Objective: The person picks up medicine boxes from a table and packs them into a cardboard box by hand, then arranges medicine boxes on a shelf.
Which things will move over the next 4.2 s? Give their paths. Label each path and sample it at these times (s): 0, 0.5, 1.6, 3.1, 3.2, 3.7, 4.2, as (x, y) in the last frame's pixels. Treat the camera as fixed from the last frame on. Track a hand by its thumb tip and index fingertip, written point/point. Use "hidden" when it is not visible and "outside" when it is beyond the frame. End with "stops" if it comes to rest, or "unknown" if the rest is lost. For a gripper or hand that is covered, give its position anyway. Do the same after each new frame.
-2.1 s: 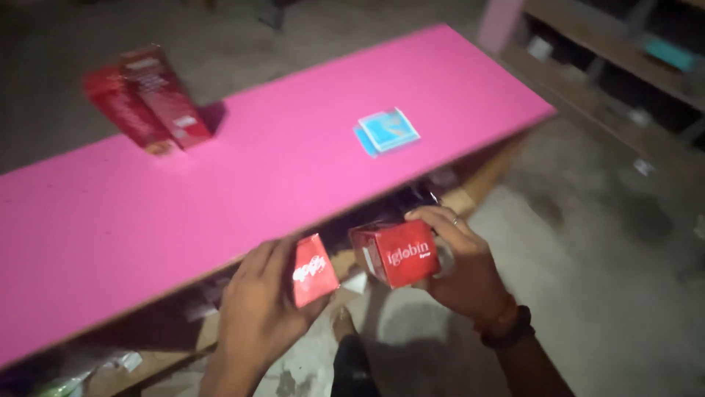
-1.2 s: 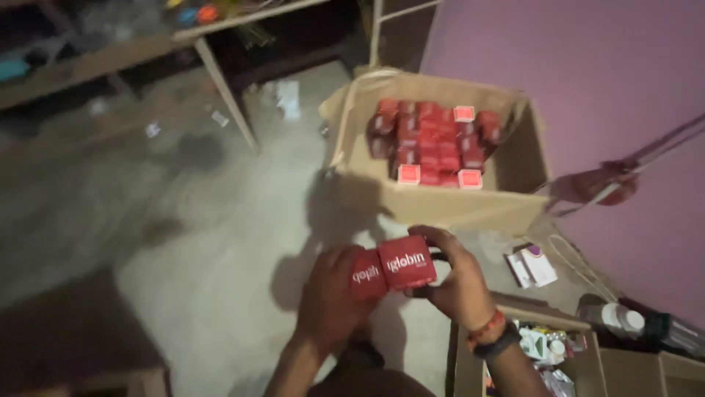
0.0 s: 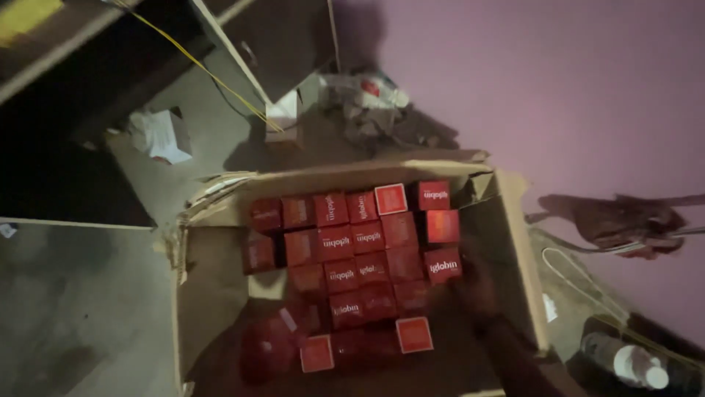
red Iglobin syrup box: (275, 336) (253, 283) (280, 273) (252, 280) stops
red Iglobin syrup box: (443, 266) (439, 255) (438, 256) (419, 261) stops
left hand: (283, 341)/(260, 297) (247, 302)/(232, 269) (272, 275)/(271, 254) (259, 293)/(266, 292) (259, 299)/(265, 298) (223, 318)/(223, 304) outside
right hand: (448, 274)/(452, 249) (444, 274)/(449, 255) (456, 274)/(461, 261) (454, 268)/(453, 261) (449, 270)/(447, 263) (364, 276)/(355, 273) outside

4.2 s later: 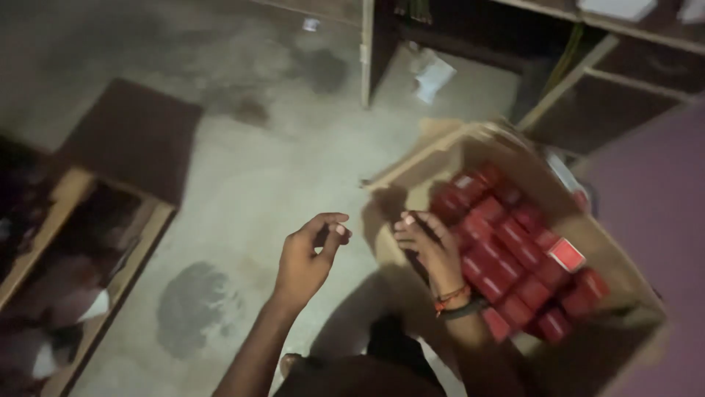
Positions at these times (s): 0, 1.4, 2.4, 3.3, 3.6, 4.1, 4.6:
red Iglobin syrup box: hidden outside outside outside outside outside (368, 360)
left hand: (341, 225)/(346, 216) outside outside outside outside outside (365, 386)/(388, 315)
right hand: (413, 221)/(407, 214) outside outside outside outside outside outside

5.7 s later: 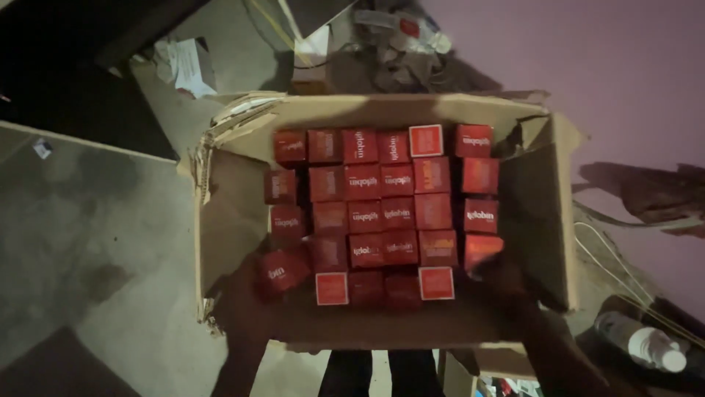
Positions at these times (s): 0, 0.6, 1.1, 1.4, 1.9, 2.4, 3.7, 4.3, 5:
red Iglobin syrup box: (283, 271) (295, 247) (363, 263) stops
left hand: (283, 285)/(268, 253) (310, 260)/(297, 238) (284, 276)/(277, 263) (228, 323)/(223, 307) outside outside outside outside unknown
right hand: (472, 266)/(476, 245) (491, 284)/(512, 276) (389, 266)/(395, 248) (309, 302)/(308, 286) outside outside outside outside unknown

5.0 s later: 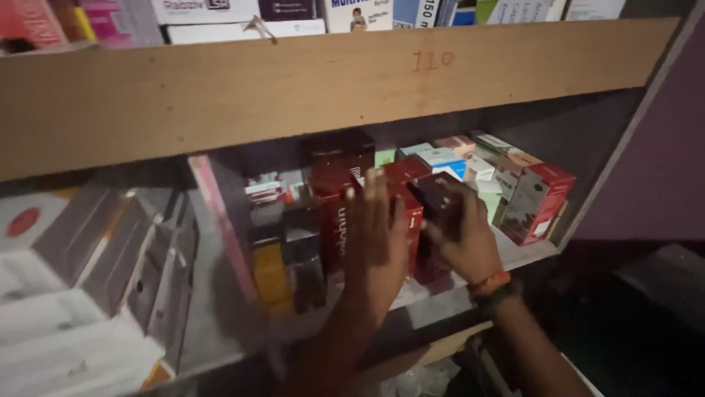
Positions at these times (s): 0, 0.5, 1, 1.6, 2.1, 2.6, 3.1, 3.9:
red Iglobin syrup box: (401, 229) (319, 226) (283, 327) outside outside outside outside outside
dark maroon medicine box: (436, 224) (383, 215) (317, 370) hidden hidden hidden outside outside
left hand: (415, 234)/(402, 190) (332, 253)/(316, 216) (296, 375)/(300, 325) outside outside outside outside outside
right hand: (427, 230)/(449, 186) (382, 259)/(419, 225) outside unknown

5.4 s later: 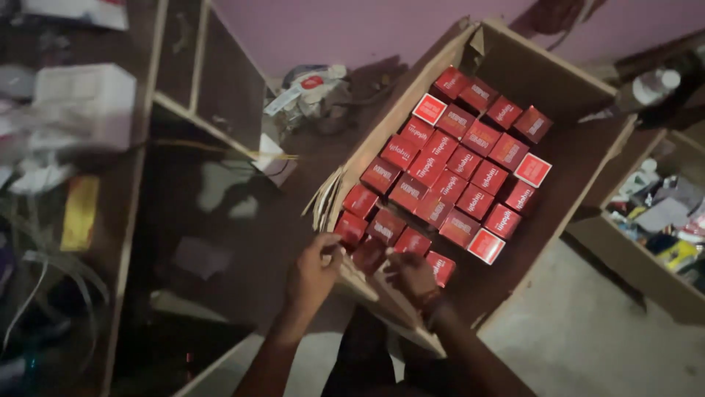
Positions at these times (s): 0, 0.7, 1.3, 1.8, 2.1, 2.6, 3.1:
left hand: (341, 251)/(336, 236) outside outside outside outside unknown
right hand: (391, 252)/(391, 255) outside outside outside outside unknown

